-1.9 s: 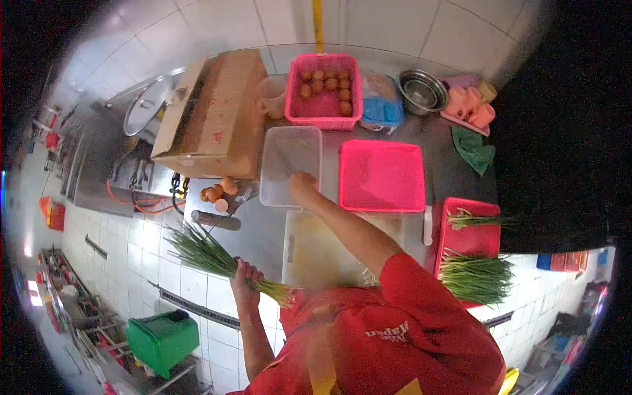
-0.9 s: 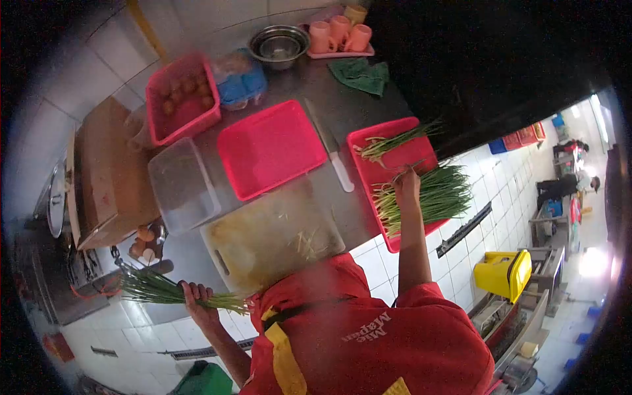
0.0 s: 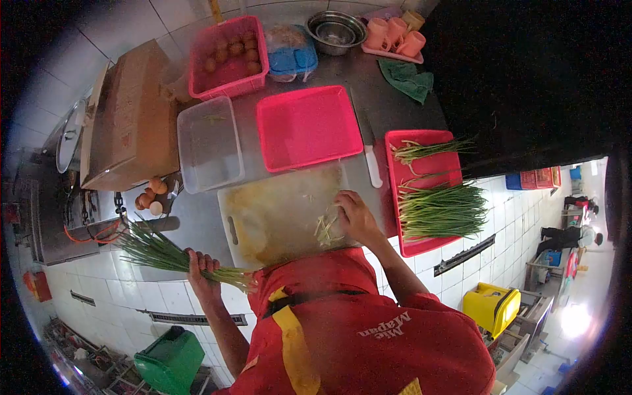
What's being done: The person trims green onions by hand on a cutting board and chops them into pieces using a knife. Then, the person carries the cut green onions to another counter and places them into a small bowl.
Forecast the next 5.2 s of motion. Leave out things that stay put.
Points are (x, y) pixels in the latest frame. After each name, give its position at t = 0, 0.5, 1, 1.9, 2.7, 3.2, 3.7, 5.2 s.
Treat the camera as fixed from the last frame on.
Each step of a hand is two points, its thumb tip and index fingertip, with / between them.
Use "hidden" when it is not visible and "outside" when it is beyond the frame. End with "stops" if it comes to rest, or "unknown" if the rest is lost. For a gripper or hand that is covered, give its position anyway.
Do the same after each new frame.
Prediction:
bunch of green onions: (184, 260) (185, 259) (178, 267) (182, 262) (174, 266) (179, 259) (177, 263) (174, 248)
small pile of green onion trimmings: (327, 229) (326, 238) (207, 166) stops
left hand: (189, 253)/(193, 254) (191, 249)/(195, 253) (184, 257)/(187, 258) (187, 253)/(192, 254) (182, 257)/(186, 258) (185, 250)/(189, 252) (184, 254)/(189, 260) (195, 236)/(194, 238)
right hand: (342, 209)/(341, 198) (333, 245)/(322, 237) (212, 175)/(201, 165) (313, 201)/(306, 188) (221, 178)/(217, 172) (344, 163)/(350, 160) (308, 166)/(308, 160) (235, 275)/(216, 236)

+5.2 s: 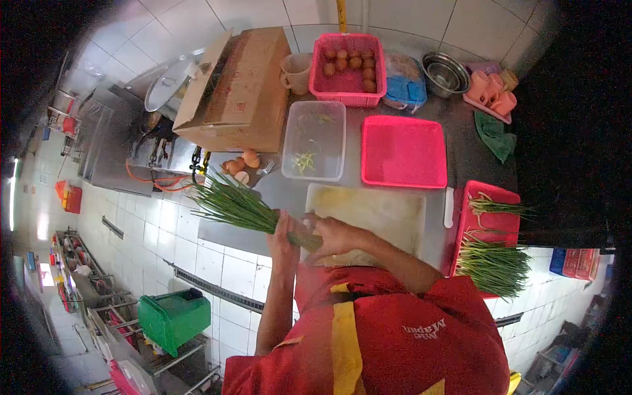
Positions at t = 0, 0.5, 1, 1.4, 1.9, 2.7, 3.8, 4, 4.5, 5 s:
bunch of green onions: (259, 217) (316, 210) (354, 228) (352, 226) (352, 226) (354, 225) (358, 225) (360, 225) (356, 223) (355, 223)
white-handled knife: (450, 186) (450, 186) (450, 186) (450, 186) (450, 186) (450, 186) (450, 186) (450, 186) (451, 177) (430, 242)
left hand: (285, 214)/(282, 216) (335, 203)/(330, 204) (339, 227)/(316, 205) (369, 239)/(375, 222) (367, 239)/(376, 227) (363, 238)/(374, 225) (359, 241)/(370, 234) stops
right hand: (308, 260)/(302, 221) (351, 252)/(360, 250) (380, 251)/(385, 246) (379, 246)/(384, 249) (392, 245)/(401, 231) (387, 240)/(382, 222) (385, 242)/(382, 224) (384, 243)/(382, 226) (444, 206)/(455, 197) (410, 271)/(416, 270)

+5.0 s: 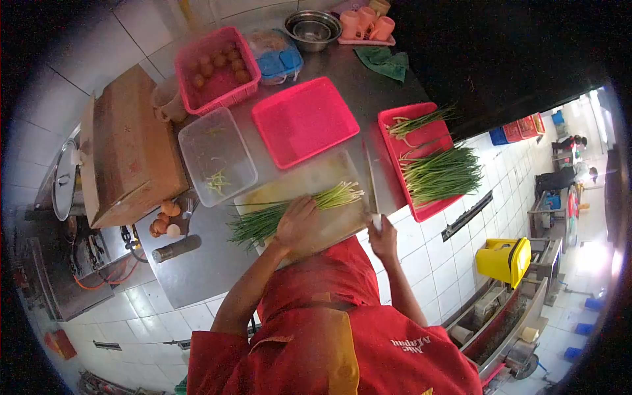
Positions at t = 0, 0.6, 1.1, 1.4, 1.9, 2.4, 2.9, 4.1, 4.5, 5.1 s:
white-handled knife: (372, 188) (330, 204) (332, 209) (334, 212) (335, 215) (337, 220) (338, 222) (354, 221) (351, 217) (346, 212)
left hand: (309, 222)/(316, 209) (309, 219)/(313, 211) (311, 216)/(314, 209) (311, 215)/(314, 209) (311, 215)/(313, 209) (311, 215)/(314, 209) (311, 214)/(314, 208) (322, 215)/(321, 208) unknown
right hand: (370, 222)/(375, 218) (340, 240)/(347, 237) (342, 245)/(348, 237) (343, 248)/(350, 246) (346, 251)/(352, 251) (347, 257)/(353, 259) (349, 258)/(357, 260) (362, 254)/(366, 250) unknown

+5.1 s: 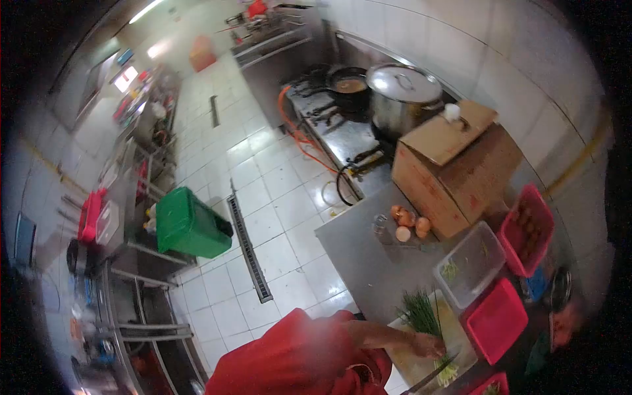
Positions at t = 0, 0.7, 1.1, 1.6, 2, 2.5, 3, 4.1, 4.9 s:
white-handled knife: (432, 375) (435, 371) (435, 373) (432, 375) (430, 378) (439, 362) (437, 363) (418, 375) (425, 373)
right hand: (396, 391)/(400, 391) (405, 388)/(402, 394) (407, 391)/outside (405, 393)/outside outside (417, 375)/(414, 381) (414, 376)/(411, 382) (390, 390)/(387, 393) (401, 388)/(397, 393)

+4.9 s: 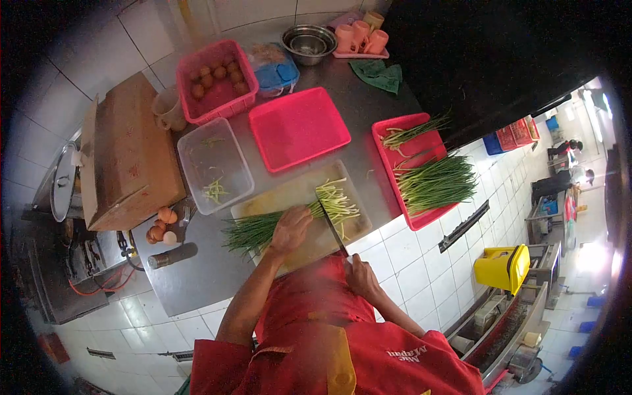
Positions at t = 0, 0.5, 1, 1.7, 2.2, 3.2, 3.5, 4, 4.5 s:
white-handled knife: (334, 232) (372, 192) (367, 194) stops
left hand: (307, 223)/(310, 217) (303, 230)/(306, 222) (303, 232)/(306, 222) (302, 232)/(306, 221) (304, 230)/(306, 223) (305, 232)/(304, 217) (298, 230)/(295, 212) (303, 233)/(288, 212) (307, 227)/(295, 209)
right hand: (346, 261)/(354, 262) (378, 219)/(385, 214) (348, 240)/(347, 231) (351, 230)/(350, 226) (336, 214)/(320, 184) (317, 222)/(308, 207) (317, 223)/(310, 208) (314, 224)/(307, 207) (328, 222)/(330, 190)

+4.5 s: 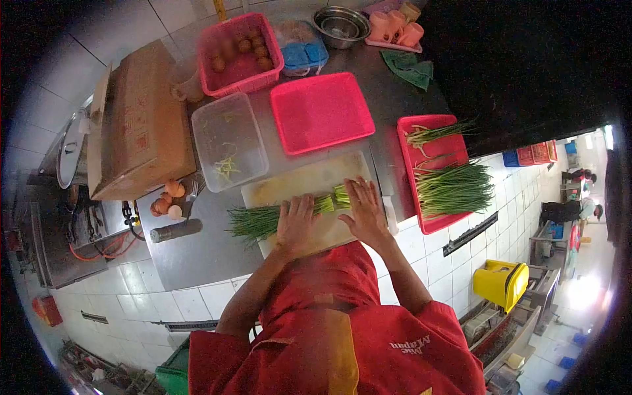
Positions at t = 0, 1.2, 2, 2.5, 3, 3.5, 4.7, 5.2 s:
white-handled knife: (384, 191) (384, 191) (384, 191) (384, 191) (384, 191) (385, 190) (312, 215) (312, 218)
left hand: (318, 216)/(309, 196) (306, 202)/(301, 199) (306, 207)/(300, 198) (307, 205)/(301, 197) (302, 201)/(296, 199) stops
right hand: (341, 215)/(347, 182) (338, 215)/(338, 202) (365, 170)/(356, 206) (323, 205)/(330, 207) (324, 214)/(316, 198) (384, 219)/(401, 202) (316, 249)/(325, 247) (317, 251)/(327, 254)

